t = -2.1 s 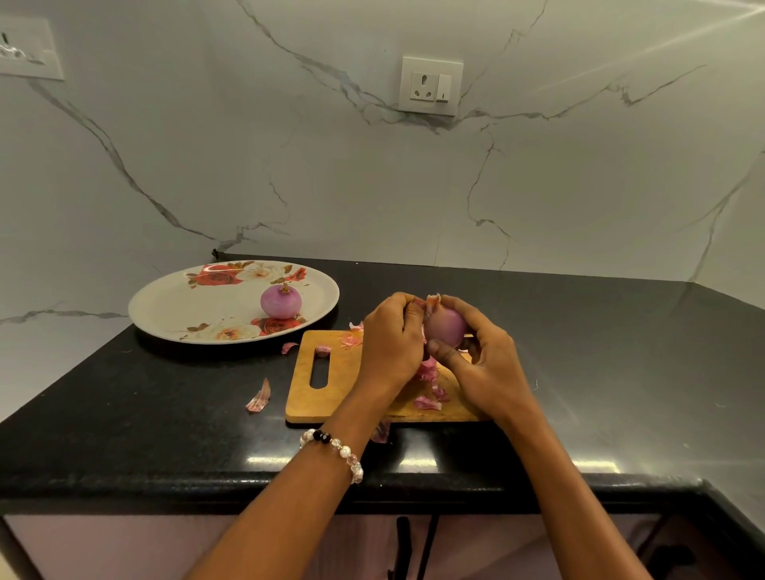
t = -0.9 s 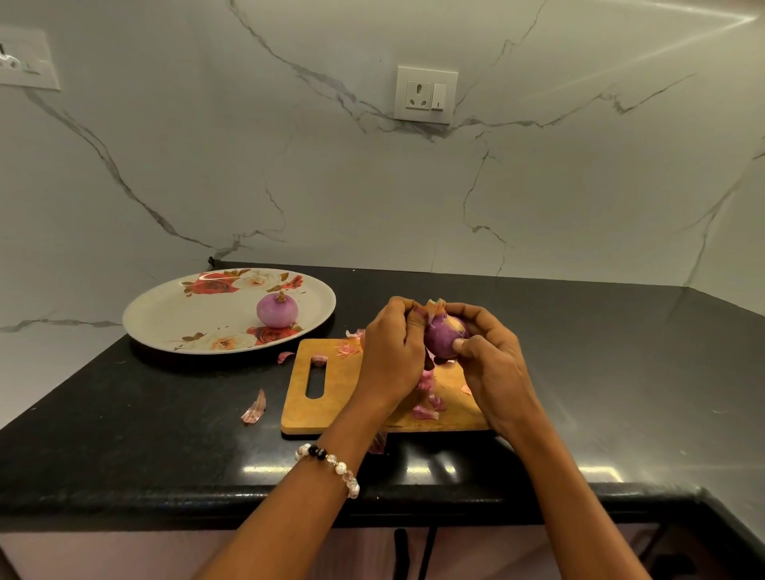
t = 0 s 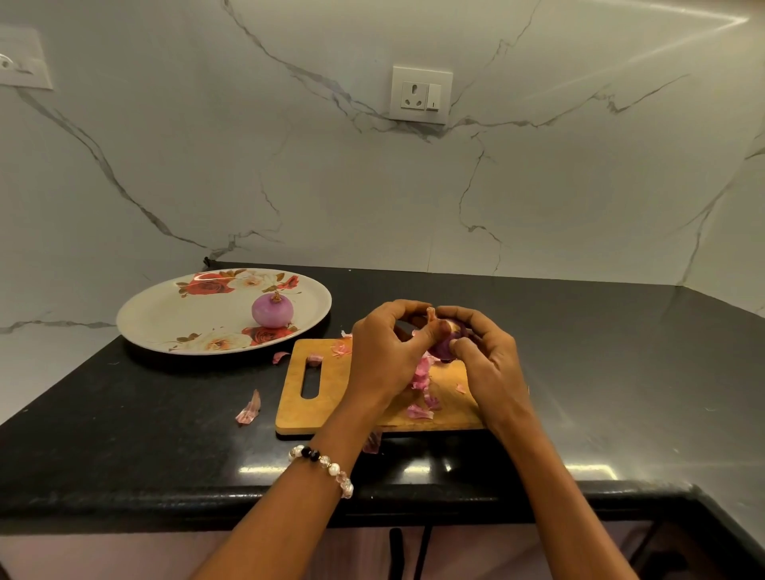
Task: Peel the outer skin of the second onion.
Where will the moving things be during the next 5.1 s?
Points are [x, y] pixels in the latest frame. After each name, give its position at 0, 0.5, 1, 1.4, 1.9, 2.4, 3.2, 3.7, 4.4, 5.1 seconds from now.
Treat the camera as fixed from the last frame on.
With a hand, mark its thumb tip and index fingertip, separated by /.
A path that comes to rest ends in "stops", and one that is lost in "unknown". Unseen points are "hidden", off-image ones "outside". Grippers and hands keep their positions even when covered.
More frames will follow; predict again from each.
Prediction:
red onion: [443, 341] [443, 336] [436, 336] [440, 337] [451, 340] [455, 345] [455, 338] [474, 336] [467, 338] [478, 333]
left hand: [445, 318]/[428, 302] [423, 312]/[420, 302] [416, 313]/[418, 305] [423, 311]/[422, 301] [421, 321]/[432, 308] [416, 325]/[435, 313] [395, 308]/[400, 301] [391, 299]/[392, 297] [427, 315]/[425, 308] [419, 310]/[418, 301]
right hand: [453, 340]/[436, 313] [446, 331]/[449, 309] [422, 344]/[439, 310] [412, 351]/[442, 312] [432, 351]/[436, 319] [435, 351]/[440, 324] [441, 338]/[442, 312] [471, 335]/[467, 307] [458, 341]/[457, 313] [483, 330]/[474, 304]

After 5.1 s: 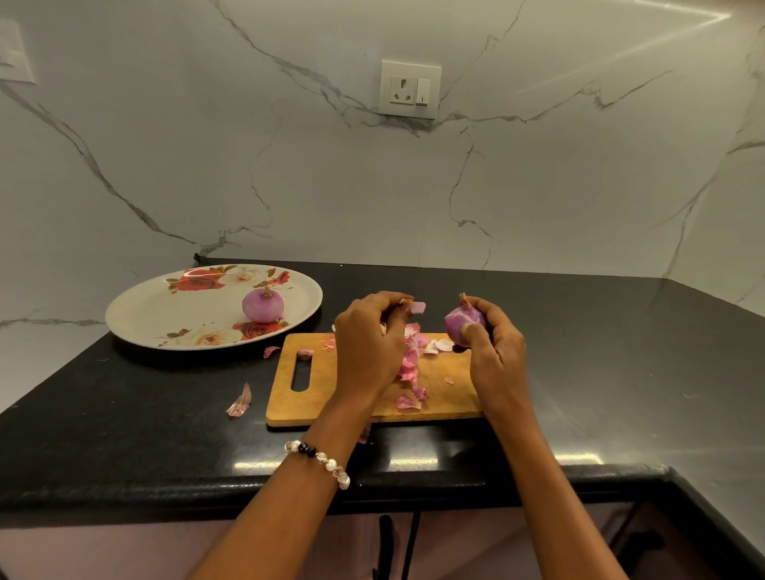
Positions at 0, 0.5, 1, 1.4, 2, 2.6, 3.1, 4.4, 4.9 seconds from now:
red onion: [465, 325] [450, 327] [448, 330] [443, 331] [444, 333] [439, 327] stops
left hand: [407, 303]/[407, 295] [425, 309]/[426, 299] [430, 319]/[430, 312] [413, 325]/[422, 319] [429, 321]/[431, 311] [423, 314]/[417, 315] [423, 315]/[418, 304] [397, 310]/[408, 304] [410, 312]/[410, 304]
right hand: [469, 322]/[462, 297] [443, 325]/[447, 299] [441, 331]/[441, 299] [437, 331]/[438, 301] [436, 328]/[437, 305] [426, 336]/[438, 302] [429, 338]/[441, 303] [429, 331]/[439, 302] [419, 346]/[439, 306]

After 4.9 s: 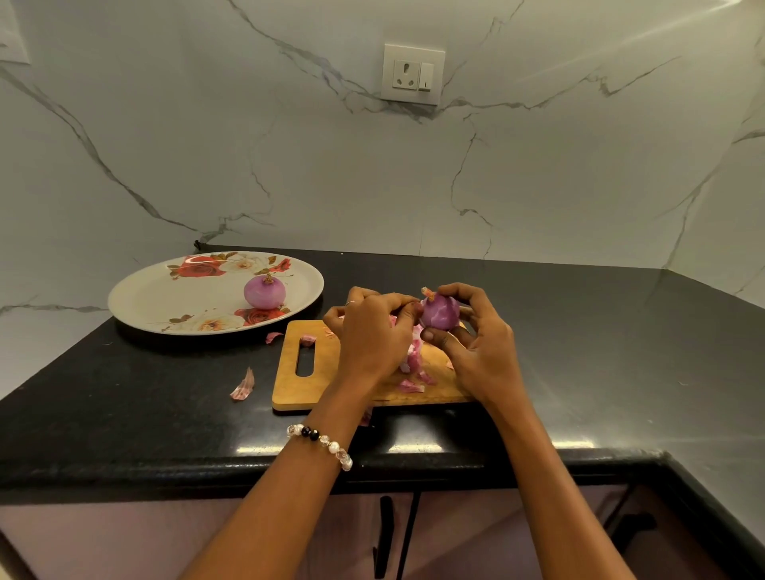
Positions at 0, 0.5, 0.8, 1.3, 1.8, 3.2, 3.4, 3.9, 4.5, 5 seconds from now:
left hand: [411, 299]/[411, 292] [409, 299]/[404, 300] [406, 298]/[405, 299] [405, 290]/[401, 293] [412, 288]/[411, 281] [427, 318]/[433, 303] [424, 315]/[439, 299] [390, 289]/[402, 284] [431, 307]/[426, 296] [420, 306]/[417, 286]
right hand: [420, 333]/[441, 294] [417, 341]/[431, 302] [416, 338]/[434, 298] [475, 291]/[446, 290] [459, 298]/[447, 283] [447, 303]/[425, 305] [445, 304]/[424, 304] [444, 307]/[427, 306] [451, 306]/[450, 287] [432, 320]/[444, 288]

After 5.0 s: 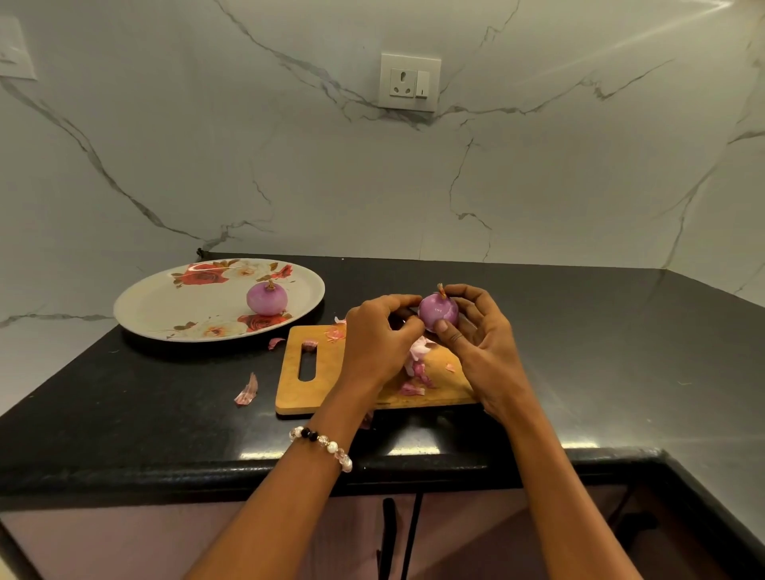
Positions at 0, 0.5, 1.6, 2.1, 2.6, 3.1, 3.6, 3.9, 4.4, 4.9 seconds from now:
red onion: [439, 312] [436, 314] [439, 311] [449, 310] [458, 313] [450, 314] [444, 315] [454, 317] [453, 320] [459, 325]
left hand: [419, 310]/[416, 290] [415, 310]/[414, 292] [419, 311]/[416, 299] [418, 312]/[424, 302] [434, 306]/[422, 305] [434, 313]/[429, 314] [426, 321]/[423, 323] [431, 322]/[431, 320] [422, 311]/[413, 312] [421, 300]/[407, 309]
right hand: [430, 324]/[443, 292] [433, 323]/[440, 293] [440, 318]/[444, 289] [464, 301]/[449, 289] [467, 308]/[458, 289] [462, 310]/[451, 289] [453, 309]/[442, 292] [470, 308]/[448, 299] [473, 312]/[452, 301] [473, 312]/[451, 307]

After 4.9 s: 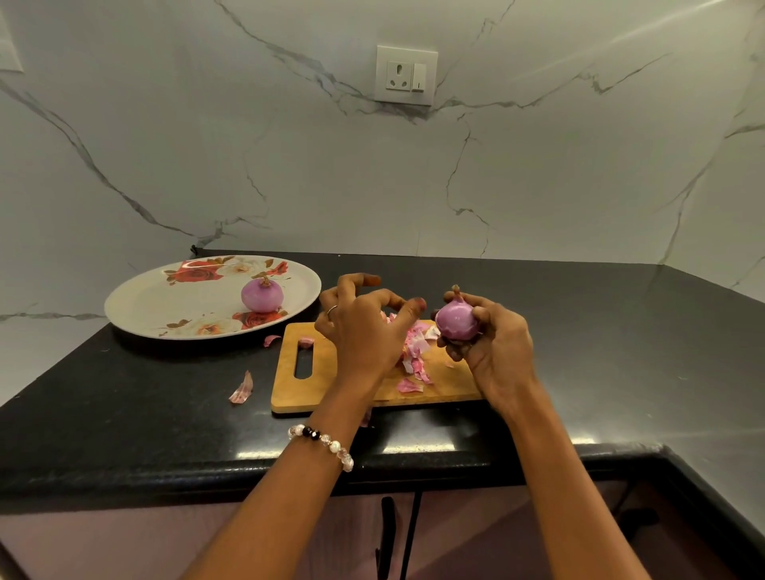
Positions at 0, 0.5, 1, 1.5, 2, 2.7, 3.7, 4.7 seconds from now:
red onion: [458, 321] [445, 309] [441, 316] [439, 315] [446, 312] [445, 313] [444, 313] [455, 322]
left hand: [419, 295]/[405, 304] [434, 309]/[429, 292] [426, 314]/[422, 304] [419, 320]/[435, 304] [420, 302]/[427, 297] [422, 306]/[427, 293] [418, 309]/[423, 299] [421, 312]/[434, 297]
right hand: [472, 307]/[449, 302] [452, 304]/[449, 284] [446, 307]/[435, 293] [454, 300]/[430, 301] [463, 294]/[435, 302] [463, 302]/[442, 295] [462, 301]/[438, 300] [471, 311]/[448, 311]

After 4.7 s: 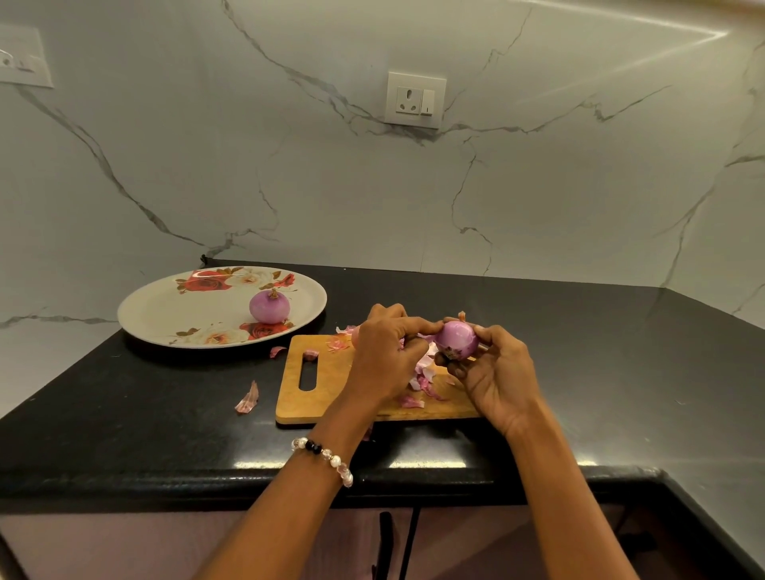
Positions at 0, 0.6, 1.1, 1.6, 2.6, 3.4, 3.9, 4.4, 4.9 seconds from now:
red onion: [457, 340] [462, 342] [452, 347] [452, 349] [469, 329] [448, 336] [445, 327] [460, 324] [447, 331]
left hand: [424, 330]/[437, 315] [424, 323]/[423, 317] [428, 327]/[424, 320] [431, 333]/[427, 334] [429, 321]/[417, 324] [426, 325]/[425, 312] [412, 316]/[416, 312] [442, 322]/[430, 315] [428, 330]/[423, 325]
right hand: [473, 330]/[450, 329] [474, 334]/[451, 323] [464, 348]/[442, 308] [464, 345]/[443, 308] [485, 321]/[472, 313] [454, 330]/[444, 315] [460, 322]/[445, 306] [478, 318]/[459, 309] [459, 322]/[446, 309]

